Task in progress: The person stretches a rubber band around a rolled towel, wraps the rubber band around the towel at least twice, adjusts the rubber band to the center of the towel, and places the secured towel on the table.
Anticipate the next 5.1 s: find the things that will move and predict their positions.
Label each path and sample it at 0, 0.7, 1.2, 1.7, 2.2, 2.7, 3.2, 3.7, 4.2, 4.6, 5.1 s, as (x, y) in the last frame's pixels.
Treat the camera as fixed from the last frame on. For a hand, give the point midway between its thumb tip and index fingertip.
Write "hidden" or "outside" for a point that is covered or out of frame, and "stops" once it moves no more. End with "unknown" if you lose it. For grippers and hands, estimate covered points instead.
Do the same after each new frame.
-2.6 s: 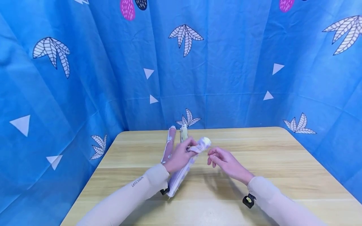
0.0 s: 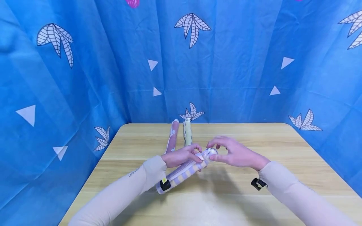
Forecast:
purple striped rolled towel: (188, 170) (191, 168) (191, 166) (205, 158) (206, 158) (206, 160) (203, 159) (206, 160) (205, 158) (204, 159) (209, 157)
left hand: (200, 158) (203, 157) (202, 157) (208, 159) (209, 155) (207, 159) (208, 163) (206, 159) (208, 158) (209, 158) (205, 161)
right hand: (205, 153) (208, 150) (209, 156) (210, 154) (210, 153) (209, 153) (207, 153) (212, 148) (212, 147) (209, 151) (211, 152)

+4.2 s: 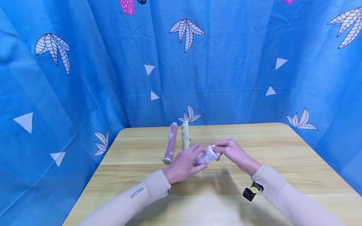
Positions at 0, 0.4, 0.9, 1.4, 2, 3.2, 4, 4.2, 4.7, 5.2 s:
purple striped rolled towel: (203, 159) (201, 160) (207, 158) (207, 158) (210, 156) (206, 156) (206, 162) (207, 161) (206, 159) (198, 166)
right hand: (209, 148) (206, 152) (208, 153) (209, 149) (210, 151) (209, 154) (208, 156) (210, 155) (212, 151) (209, 151)

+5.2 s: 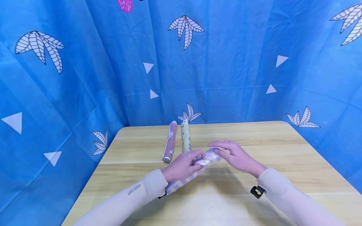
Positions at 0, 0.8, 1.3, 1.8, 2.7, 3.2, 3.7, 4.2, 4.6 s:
purple striped rolled towel: (198, 166) (200, 162) (203, 158) (201, 162) (199, 165) (201, 162) (201, 160) (199, 160) (198, 164)

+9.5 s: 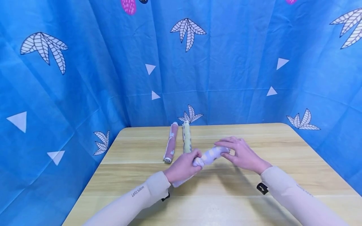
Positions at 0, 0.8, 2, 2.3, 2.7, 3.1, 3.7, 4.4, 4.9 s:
purple striped rolled towel: (200, 162) (202, 165) (203, 167) (205, 169) (204, 167) (204, 165) (201, 163) (198, 164) (202, 161)
thin rubber band: (201, 161) (204, 163) (205, 166) (205, 169) (204, 167) (204, 165) (202, 162) (199, 163) (202, 160)
left hand: (200, 164) (202, 167) (203, 168) (202, 172) (202, 168) (202, 165) (201, 166) (196, 166) (197, 159)

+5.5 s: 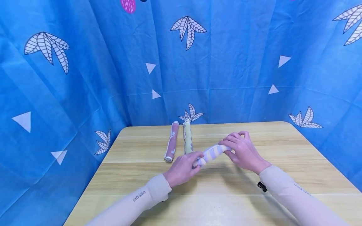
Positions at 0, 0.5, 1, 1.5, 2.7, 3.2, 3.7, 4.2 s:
purple striped rolled towel: (203, 160) (202, 160) (202, 163) (205, 163) (204, 153) (203, 145) (203, 143) (203, 140)
thin rubber band: (203, 160) (200, 161) (202, 162) (204, 163) (204, 153) (203, 145) (203, 143) (203, 140)
left hand: (200, 162) (197, 165) (198, 162) (203, 167) (202, 152) (202, 140) (202, 135) (201, 133)
right hand: (220, 148) (218, 149) (219, 147) (220, 145) (217, 135) (220, 137) (222, 141) (223, 142)

